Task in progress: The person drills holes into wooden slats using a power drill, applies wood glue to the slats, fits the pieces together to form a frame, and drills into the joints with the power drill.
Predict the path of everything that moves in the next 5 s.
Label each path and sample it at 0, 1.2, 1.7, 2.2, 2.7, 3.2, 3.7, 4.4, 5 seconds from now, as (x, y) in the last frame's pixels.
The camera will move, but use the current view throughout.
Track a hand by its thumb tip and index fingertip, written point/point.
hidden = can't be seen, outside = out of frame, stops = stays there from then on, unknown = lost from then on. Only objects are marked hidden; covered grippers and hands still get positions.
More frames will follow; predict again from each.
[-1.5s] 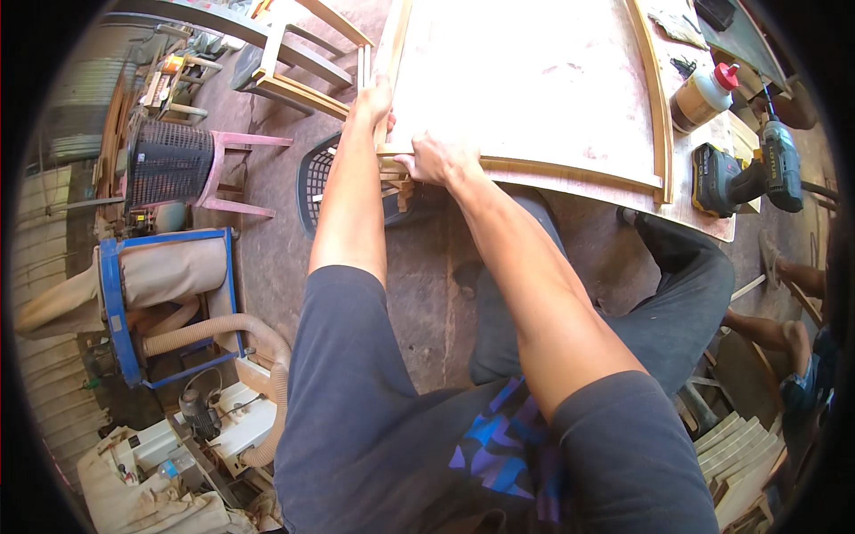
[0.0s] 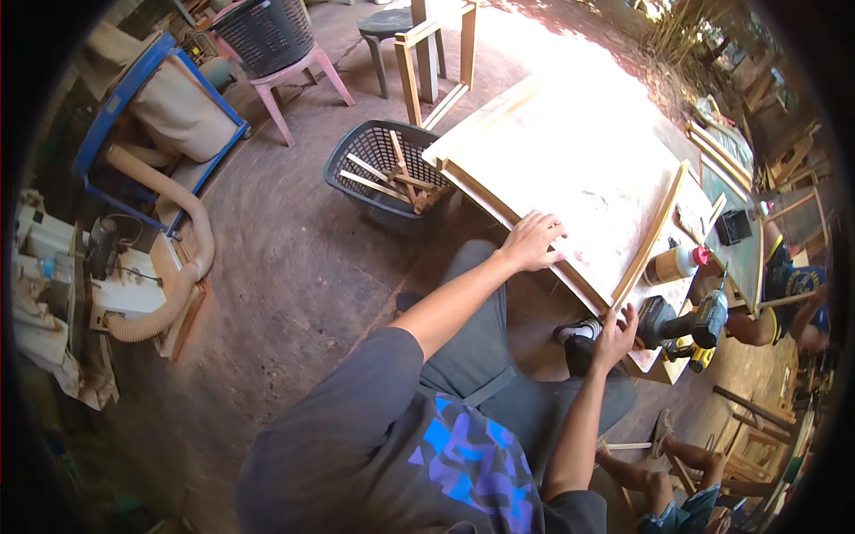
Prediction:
U-shaped wooden slat frame: (534, 240) (556, 259) (556, 259) (556, 259) (556, 259) (556, 259) (556, 259) (526, 254) (531, 255)
left hand: (563, 255)/(561, 239) (449, 178)/(457, 180) (450, 201)/(462, 205) (471, 294)/(474, 271) (572, 485)/(546, 517) (532, 497)/(539, 511) (546, 480)/(563, 489) (456, 194)/(455, 192) (498, 148)/(479, 159)
right hand: (614, 312)/(626, 305) (639, 360)/(634, 348) (648, 365)/(644, 352) (643, 368)/(644, 363) (582, 346)/(571, 334) (550, 328)/(539, 327) (536, 334)/(532, 341) (520, 241)/(533, 234) (603, 250)/(621, 244)

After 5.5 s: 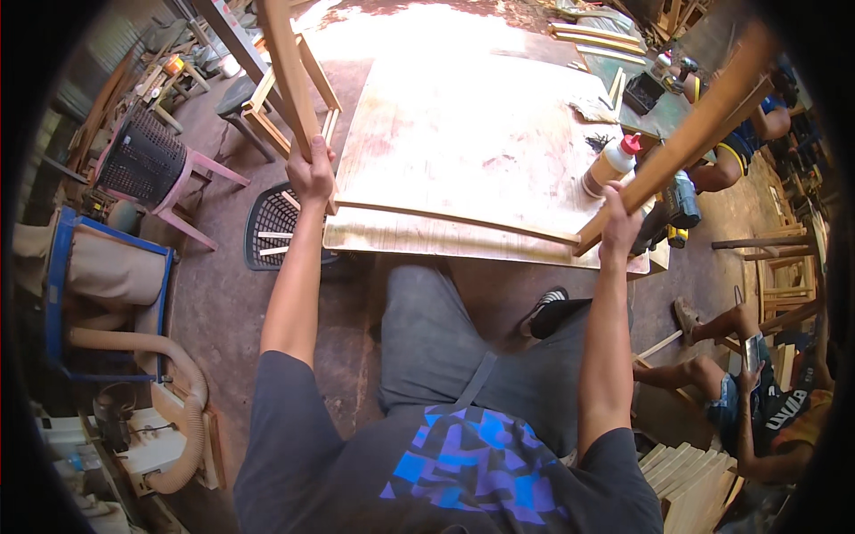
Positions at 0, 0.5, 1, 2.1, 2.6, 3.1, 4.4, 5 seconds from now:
left hand: (319, 134)/(326, 136) (308, 154)/(329, 145) (242, 80)/(299, 78) (243, 64)/(295, 69) (225, 115)/(286, 102) (303, 84)/(300, 86) (291, 85)/(298, 95) (252, 95)/(290, 95)
right hand: (609, 188)/(611, 184) (623, 203)/(626, 194) (753, 160)/(750, 166) (745, 209)/(770, 212) (421, 214)/(445, 217) (412, 213)/(448, 213) (412, 214)/(443, 213) (385, 209)/(417, 211)

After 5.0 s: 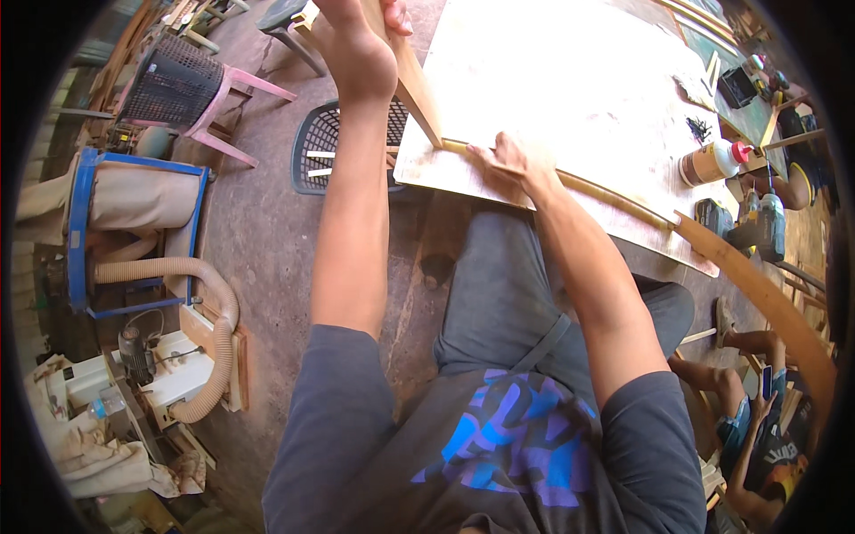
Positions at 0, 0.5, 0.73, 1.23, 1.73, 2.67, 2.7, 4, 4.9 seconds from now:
U-shaped wooden slat frame: (561, 178) (577, 180) (587, 186) (705, 241) (613, 192) (613, 188) (609, 187) (574, 176) (569, 176)
left hand: outside outside outside outside (647, 212)/(625, 197) (661, 217)/(640, 195) (660, 217)/(639, 194) (658, 214)/(639, 191) (659, 222)/(633, 196)
right hand: (472, 145)/(504, 152) (474, 145)/(504, 153) (533, 171)/(554, 155) unknown

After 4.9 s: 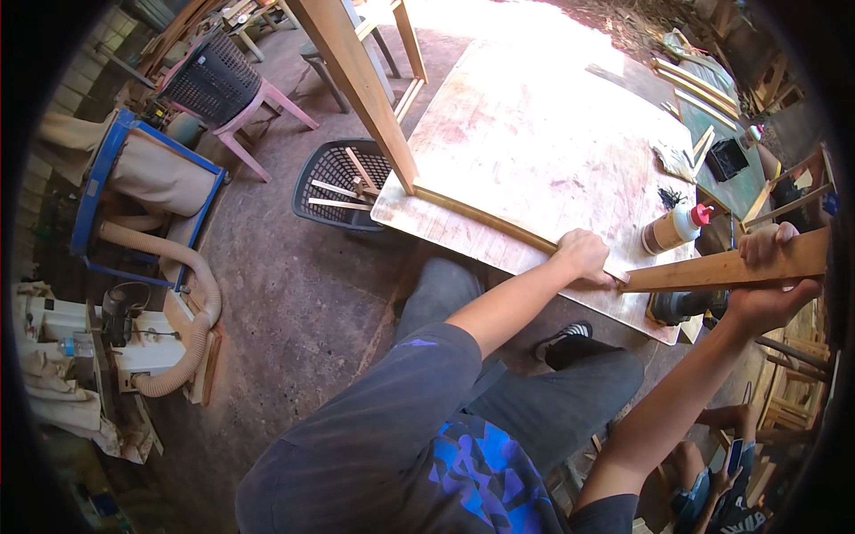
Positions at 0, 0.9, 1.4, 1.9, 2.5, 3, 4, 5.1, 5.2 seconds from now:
U-shaped wooden slat frame: (514, 232) (511, 232) (512, 243) stops
left hand: (612, 287)/(590, 261) (405, 135)/(393, 129) (424, 154)/(412, 157) (409, 149)/(408, 162) (419, 140)/(407, 149) (415, 127)/(418, 162) (424, 128)/(422, 162) (375, 148)/(380, 149) (370, 161)/(377, 162)
right hand: (820, 292)/(777, 233) (631, 262)/(643, 249) (633, 261)/(631, 267) (640, 266)/(637, 267) (636, 232)/(621, 247) (649, 233)/(625, 250) (653, 235)/(629, 251) (651, 281)/(646, 270) (628, 307)/(623, 299)

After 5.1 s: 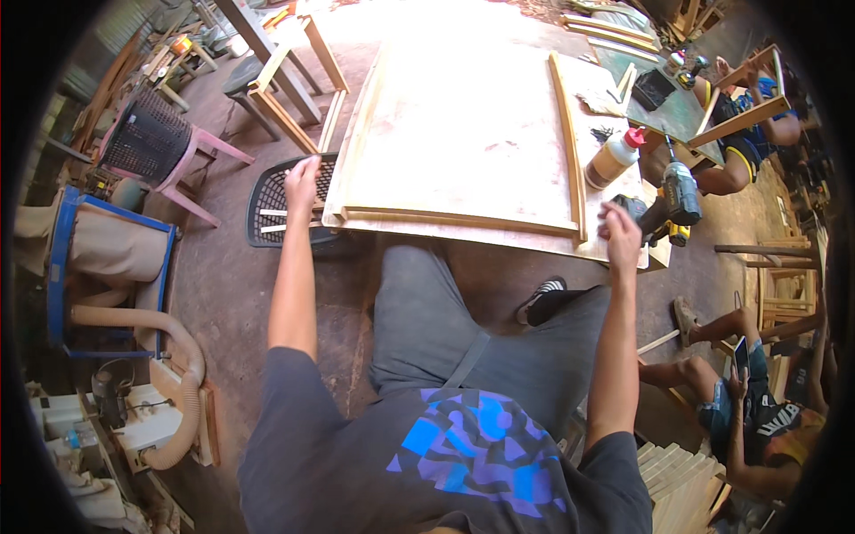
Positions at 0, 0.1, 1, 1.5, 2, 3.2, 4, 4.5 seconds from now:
left hand: (309, 158)/(314, 159) (308, 172)/(314, 172) (330, 172)/(343, 178) (351, 172)/(363, 183) (349, 154)/(362, 170) (346, 147)/(361, 176) (359, 157)/(353, 150) (562, 242)/(547, 231)
right hand: (605, 210)/(597, 202) (590, 241)/(584, 236) (401, 220)/(415, 213) (400, 231)/(426, 227) (374, 229)/(382, 230) (377, 212)/(378, 211) (502, 218)/(509, 203) (568, 208)/(569, 200)

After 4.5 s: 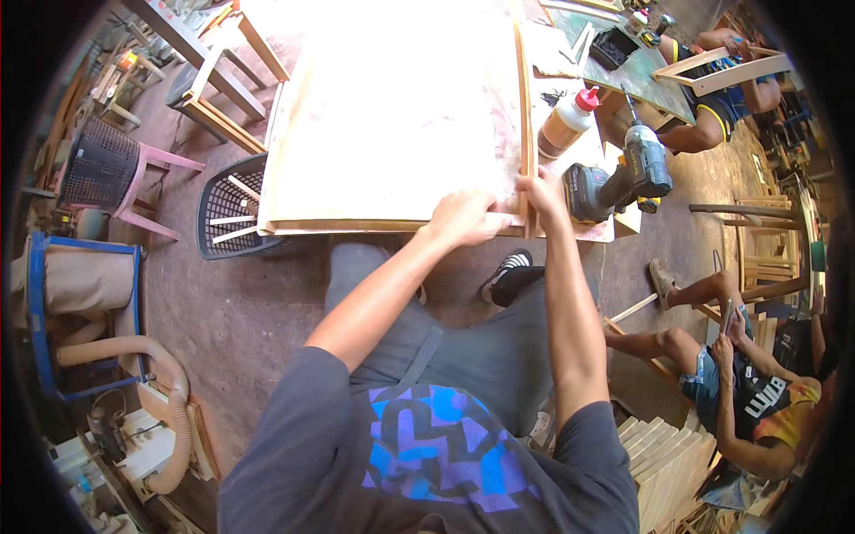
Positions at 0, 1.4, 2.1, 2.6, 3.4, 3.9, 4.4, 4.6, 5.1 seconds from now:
U-shaped wooden slat frame: (394, 224) (401, 223) (400, 210) (396, 210) (380, 216) (398, 206) (371, 137) (350, 114) (357, 78)
left hand: (511, 223)/(494, 211) (486, 235)/(470, 229) (494, 228)/(475, 221) (441, 220)/(439, 206) (262, 221)/(263, 216) (291, 151)/(280, 152) (207, 94)/(200, 87) (200, 86)/(194, 78) (180, 332)/(170, 292)
right hand: (518, 182)/(520, 173) (514, 146)/(508, 166) (516, 136)/(511, 159) (547, 182)/(544, 173) (538, 213)/(542, 205) (520, 162)/(535, 159) (573, 66)/(599, 55) (626, 47)/(637, 40) (572, 280)/(587, 251)

